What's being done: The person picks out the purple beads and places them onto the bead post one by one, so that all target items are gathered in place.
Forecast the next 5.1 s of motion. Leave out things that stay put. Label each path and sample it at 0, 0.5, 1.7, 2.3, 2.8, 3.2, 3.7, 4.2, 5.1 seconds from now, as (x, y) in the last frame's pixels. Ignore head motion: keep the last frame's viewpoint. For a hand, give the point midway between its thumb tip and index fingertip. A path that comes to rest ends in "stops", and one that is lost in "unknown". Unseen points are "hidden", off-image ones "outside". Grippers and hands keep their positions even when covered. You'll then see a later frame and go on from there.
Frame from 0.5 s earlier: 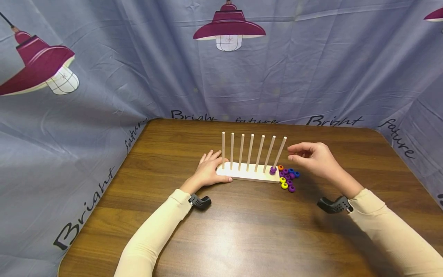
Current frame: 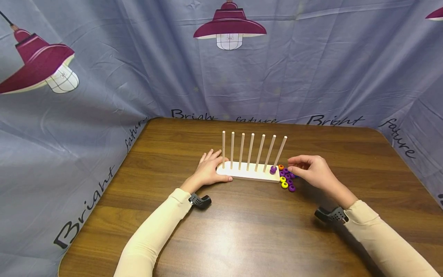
right hand: (293, 166) (296, 173) (300, 179) (300, 184) stops

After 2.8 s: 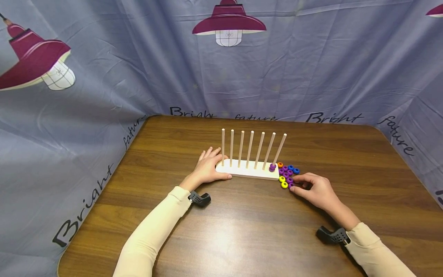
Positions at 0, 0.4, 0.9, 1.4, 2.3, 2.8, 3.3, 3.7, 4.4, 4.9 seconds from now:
purple bead: (291, 185) (292, 185) (293, 184) (295, 184) (295, 183) (296, 182) (296, 182) (296, 182) (296, 180) (298, 171)
right hand: (297, 185) (297, 185) (297, 184) (298, 185) (299, 184) (300, 183) (300, 183) (300, 183) (301, 182) (302, 172)

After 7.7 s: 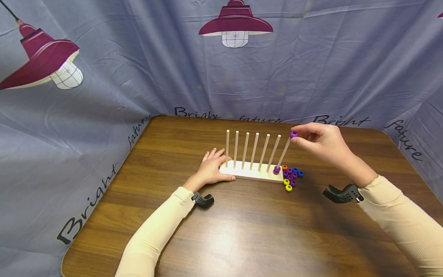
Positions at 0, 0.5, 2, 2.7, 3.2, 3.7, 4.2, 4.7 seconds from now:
purple bead: (294, 135) (291, 136) (278, 166) stops
right hand: (297, 137) (295, 138) (298, 139) (300, 143) (302, 147) (303, 152) (303, 162) (300, 172)

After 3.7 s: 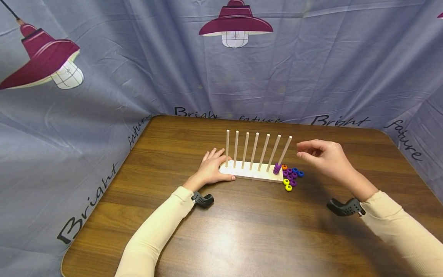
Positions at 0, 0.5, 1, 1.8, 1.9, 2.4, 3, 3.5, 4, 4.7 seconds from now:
right hand: (303, 152) (303, 162) (300, 171) (301, 180) (301, 180) (301, 181) (300, 183) stops

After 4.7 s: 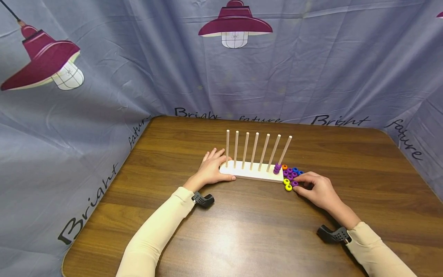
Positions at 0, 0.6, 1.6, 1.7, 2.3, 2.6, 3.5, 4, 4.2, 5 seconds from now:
purple bead: (295, 184) (296, 181) (296, 180) (296, 180) (296, 178) (296, 172) (300, 151) (301, 142) (301, 138) (294, 134)
right hand: (299, 185) (300, 183) (301, 182) (301, 182) (300, 180) (299, 174) (303, 153) (305, 144) (304, 140) (296, 135)

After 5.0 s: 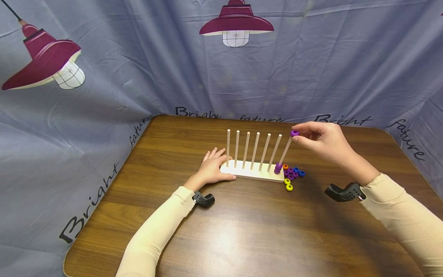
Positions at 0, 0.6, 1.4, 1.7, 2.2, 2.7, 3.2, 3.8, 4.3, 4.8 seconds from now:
purple bead: (295, 134) (292, 135) (292, 138) (292, 138) (292, 137) (292, 137) (279, 163) stops
right hand: (298, 135) (296, 137) (295, 139) (296, 139) (295, 139) (296, 139) (298, 138) (298, 140) (301, 144) (303, 148)

